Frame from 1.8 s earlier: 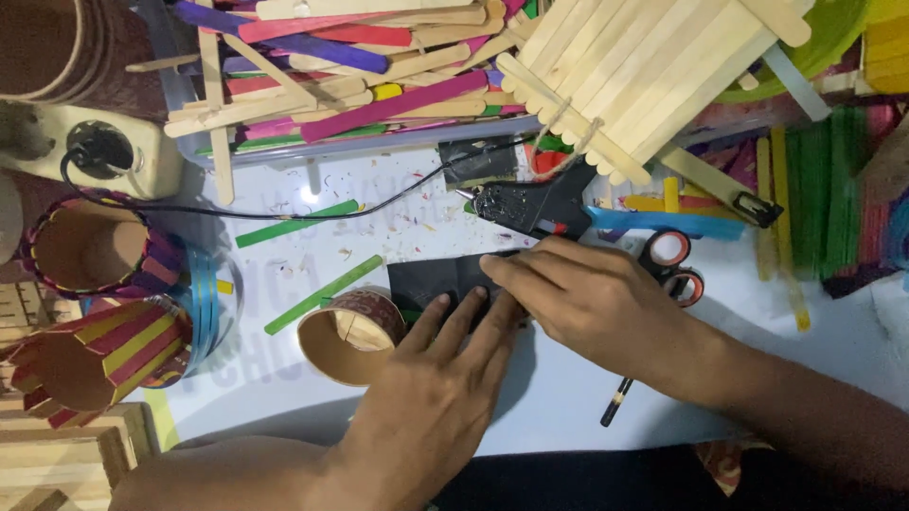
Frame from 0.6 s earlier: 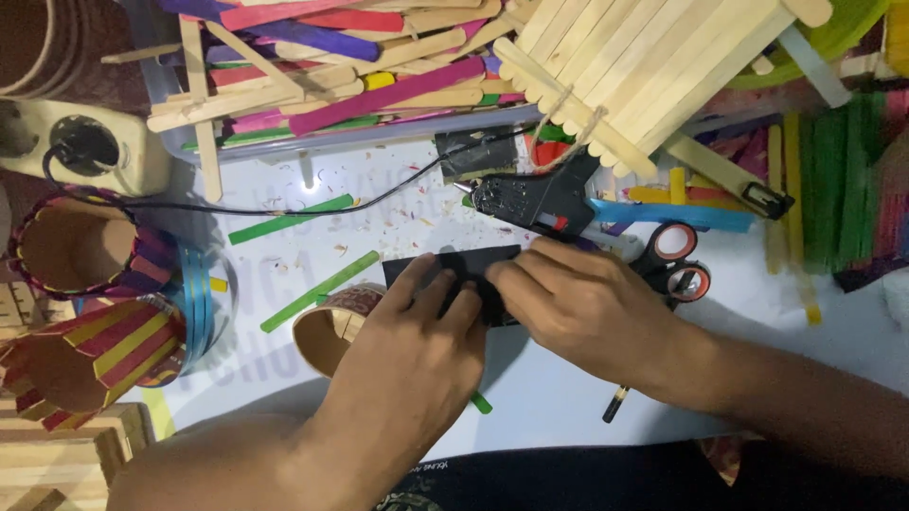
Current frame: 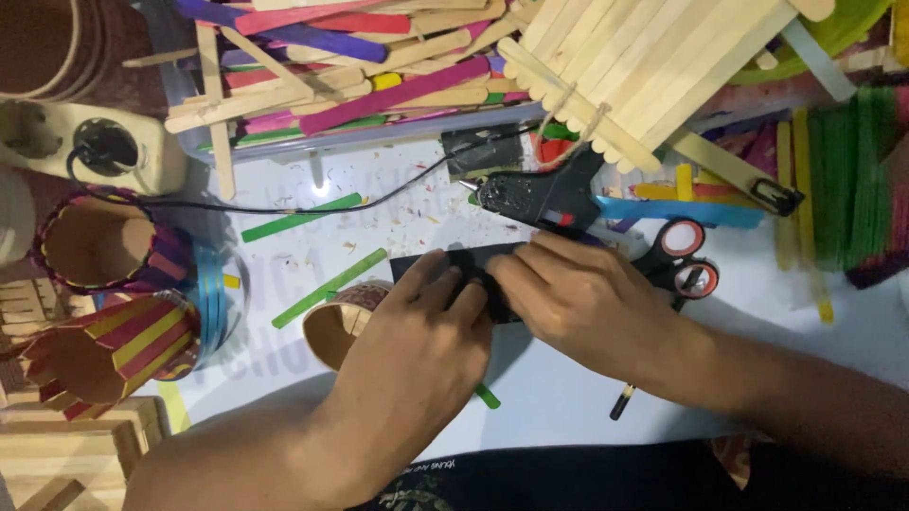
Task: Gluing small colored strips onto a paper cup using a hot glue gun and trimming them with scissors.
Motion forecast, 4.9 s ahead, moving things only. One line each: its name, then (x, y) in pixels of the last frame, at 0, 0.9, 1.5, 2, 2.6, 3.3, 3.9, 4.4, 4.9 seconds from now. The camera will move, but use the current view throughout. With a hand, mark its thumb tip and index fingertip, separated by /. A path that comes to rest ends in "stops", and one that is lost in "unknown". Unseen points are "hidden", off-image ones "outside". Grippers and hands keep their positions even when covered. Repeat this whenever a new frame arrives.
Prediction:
short green craft stick piece: hidden (614, 290) (580, 348) (566, 344) (552, 347) (588, 324) (631, 275) (652, 262) (646, 253)
left hand: (465, 326)/(471, 327) (405, 343)/(434, 368) (192, 457)/(124, 474) (137, 436)/(90, 446) (147, 438)/(100, 437) (548, 365)/(538, 359) (463, 264)/(435, 260) (485, 327)/(455, 309) (535, 321)/(508, 316)
right hand: (508, 262)/(532, 302) (610, 296)/(626, 273) (585, 352)/(609, 332) (568, 350)/(590, 328) (556, 343)/(569, 335) (602, 337)/(621, 315) (639, 295)/(667, 269) (643, 280)/(683, 254) (640, 272)/(681, 253)

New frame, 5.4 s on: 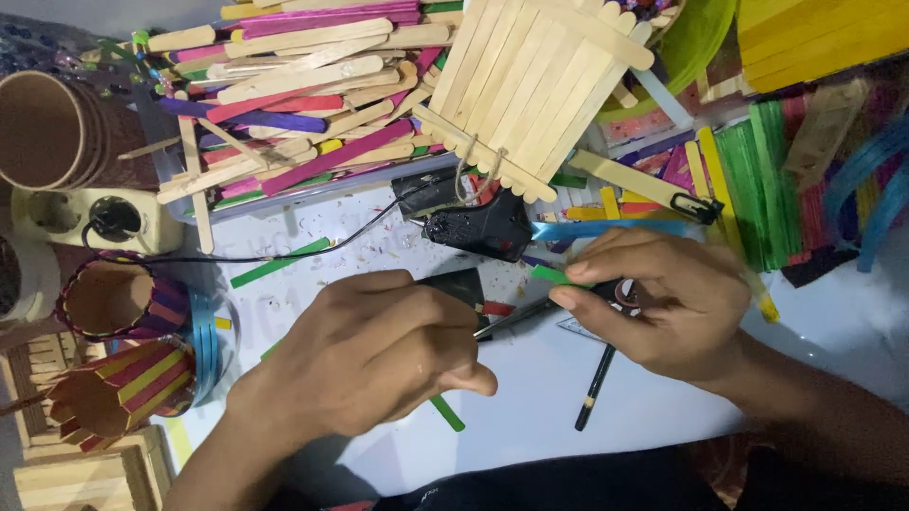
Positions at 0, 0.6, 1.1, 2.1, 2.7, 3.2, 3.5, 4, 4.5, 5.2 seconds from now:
short green craft stick piece: (554, 275) (504, 341) (491, 330) (462, 306) (386, 282) (439, 260) (429, 283) (376, 265) (399, 246) (415, 260)
clear plastic triangle ruler: (582, 325) (582, 325) (582, 325) (582, 325) (582, 325) (604, 342) (425, 360) (361, 375) (386, 335) (429, 305)
left hand: (496, 372)/(462, 351) (509, 376)/(461, 355) (489, 330)/(444, 352) (454, 321)/(470, 294) (406, 300)/(415, 278) (436, 290)/(473, 234) (416, 308)/(448, 275) (361, 271)/(402, 220) (376, 250)/(424, 198) (388, 273)/(426, 218)
right hand: (551, 292)/(576, 269) (516, 385)/(503, 357) (507, 359)/(514, 354) (488, 318)/(519, 298) (651, 366)/(649, 319) (647, 368)/(636, 329) (513, 341)/(515, 326) (458, 324)/(440, 225) (536, 231)/(567, 180) (509, 262)/(510, 207)

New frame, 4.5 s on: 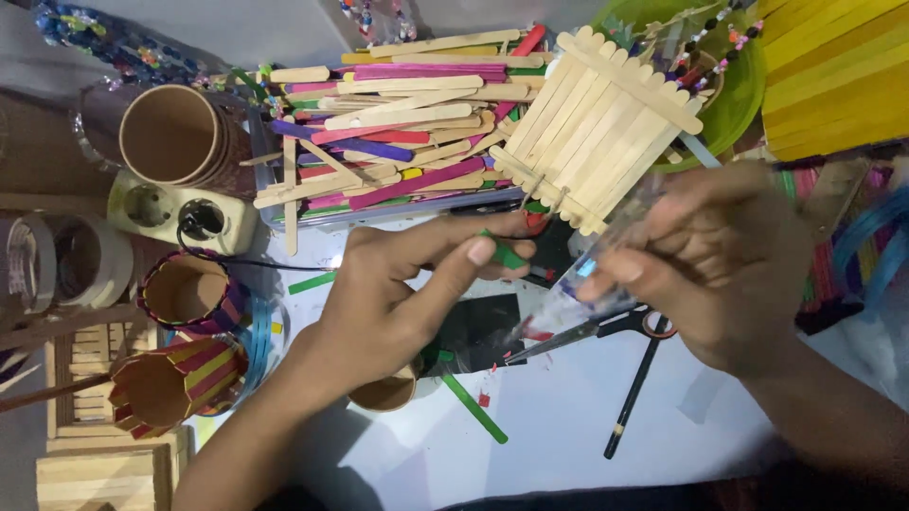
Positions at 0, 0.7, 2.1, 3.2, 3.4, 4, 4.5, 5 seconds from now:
short green craft stick piece: (501, 251) (516, 263) (543, 266) (544, 274) stops
clear plastic triangle ruler: (585, 281) (577, 293) (571, 305) stops
left hand: (488, 251)/(523, 215) (496, 271)/(525, 231) (520, 281)/(525, 246) (520, 299)/(524, 268) stops
right hand: (608, 252)/(645, 209) (572, 280)/(577, 233) (571, 276)/(583, 255) (571, 290)/(581, 266) (575, 289)/(576, 256) (569, 287)/(582, 260) (571, 290)/(576, 282) (578, 291)/(580, 288)

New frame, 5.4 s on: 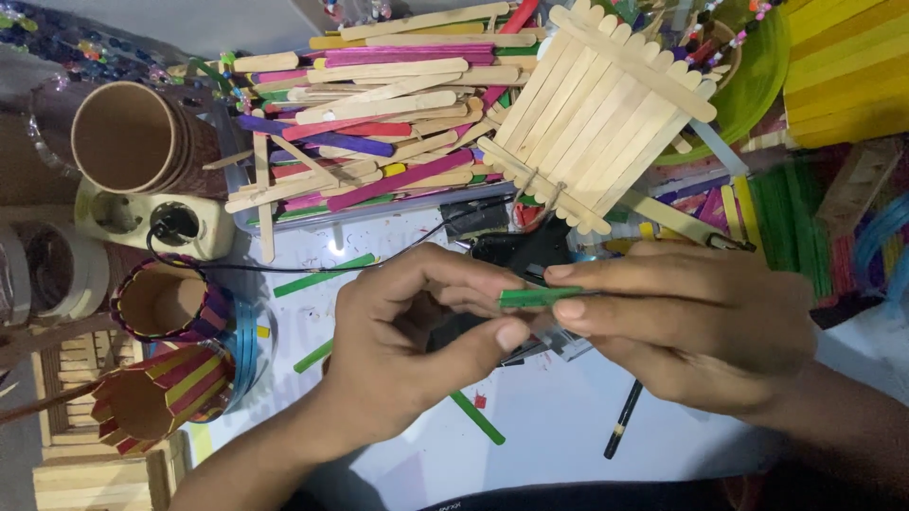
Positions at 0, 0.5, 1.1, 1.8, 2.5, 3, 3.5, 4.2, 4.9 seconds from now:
short green craft stick piece: (538, 297) (520, 305) (522, 305) (521, 313) (515, 311) (521, 309) (510, 308) (502, 306) (502, 309)
clear plastic triangle ruler: (561, 334) (544, 338) (543, 340) (540, 344) (558, 339) (562, 338) (547, 337) stops
black pencil: (633, 393) (633, 393) (633, 393) (633, 393) (633, 393) (772, 288) (628, 338) (642, 343) (647, 346)
left hand: (519, 331)/(507, 290) (513, 323)/(485, 303) (515, 325)/(491, 303) (519, 334)/(491, 309) (508, 327)/(486, 306) (517, 328)/(493, 301) stops
right hand: (564, 314)/(563, 311) (550, 331)/(542, 319) (550, 339)/(544, 318) (565, 346)/(543, 326) (670, 381)/(647, 366) (830, 262)/(740, 267) (661, 340)/(644, 319) (637, 364)/(618, 326) (618, 352)/(623, 312)

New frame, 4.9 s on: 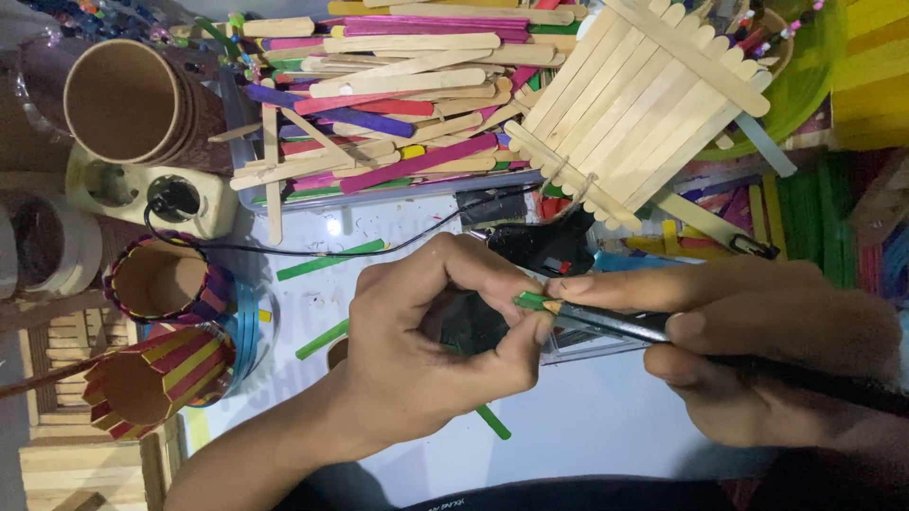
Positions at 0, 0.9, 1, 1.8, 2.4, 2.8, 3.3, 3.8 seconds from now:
black pencil: (724, 355) (738, 369) (741, 369) (748, 370) hidden hidden hidden hidden
right hand: (659, 353)/(669, 312) (665, 373)/(679, 338) (671, 367)/(675, 334) (688, 356)/(678, 323) (738, 389)/(679, 334) (737, 395)/(669, 324) (734, 382)/(671, 330) (762, 391)/(676, 333)

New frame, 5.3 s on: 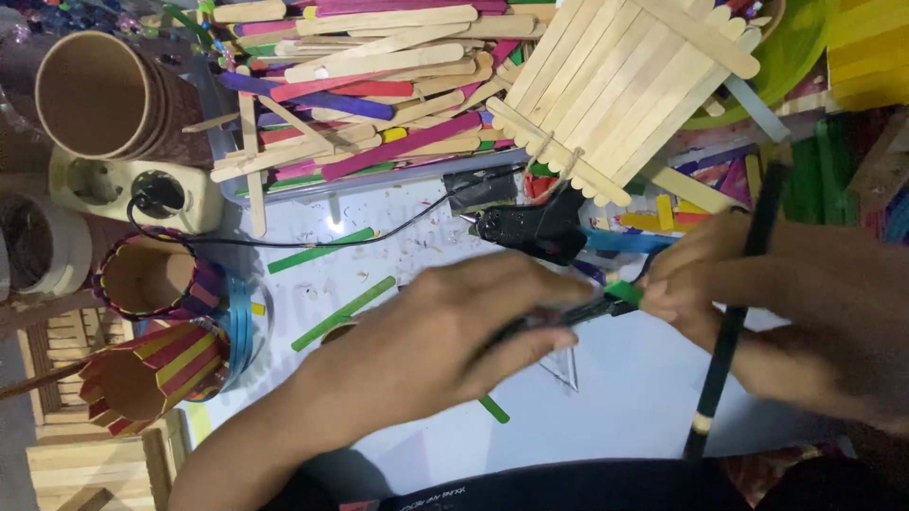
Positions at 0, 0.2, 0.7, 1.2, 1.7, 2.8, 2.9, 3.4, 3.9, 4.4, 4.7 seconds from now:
short green craft stick piece: (623, 292) (590, 327) (542, 297) (542, 293) (541, 284) (513, 237) (514, 240) (517, 245) (516, 245) (505, 252) (507, 249)
black pencil: (739, 305) (699, 338) (623, 382) (589, 376) stops
scissors with black and red handles: (599, 305) (599, 305) (599, 305) (642, 313) (785, 345) (519, 259) (518, 258) (512, 256) (511, 250) (522, 265) (515, 256)
left hand: (570, 354)/(595, 291) (574, 345)/(582, 315) (539, 317)/(532, 301) (543, 323)/(535, 286) (528, 312)/(535, 274) (487, 261)/(492, 236) (493, 266)/(496, 240) (489, 271)/(496, 249) (488, 272)/(495, 255) (490, 279)/(494, 245) (496, 286)/(487, 238)
right hand: (682, 330)/(654, 300) (626, 358)/(608, 330) (695, 361)/(594, 344) (704, 311)/(633, 286) (809, 332)/(779, 305) (585, 386)/(516, 289) (585, 384)/(515, 284) (580, 383)/(515, 259) (581, 386)/(514, 258) (571, 387)/(508, 278) (573, 375)/(502, 281)

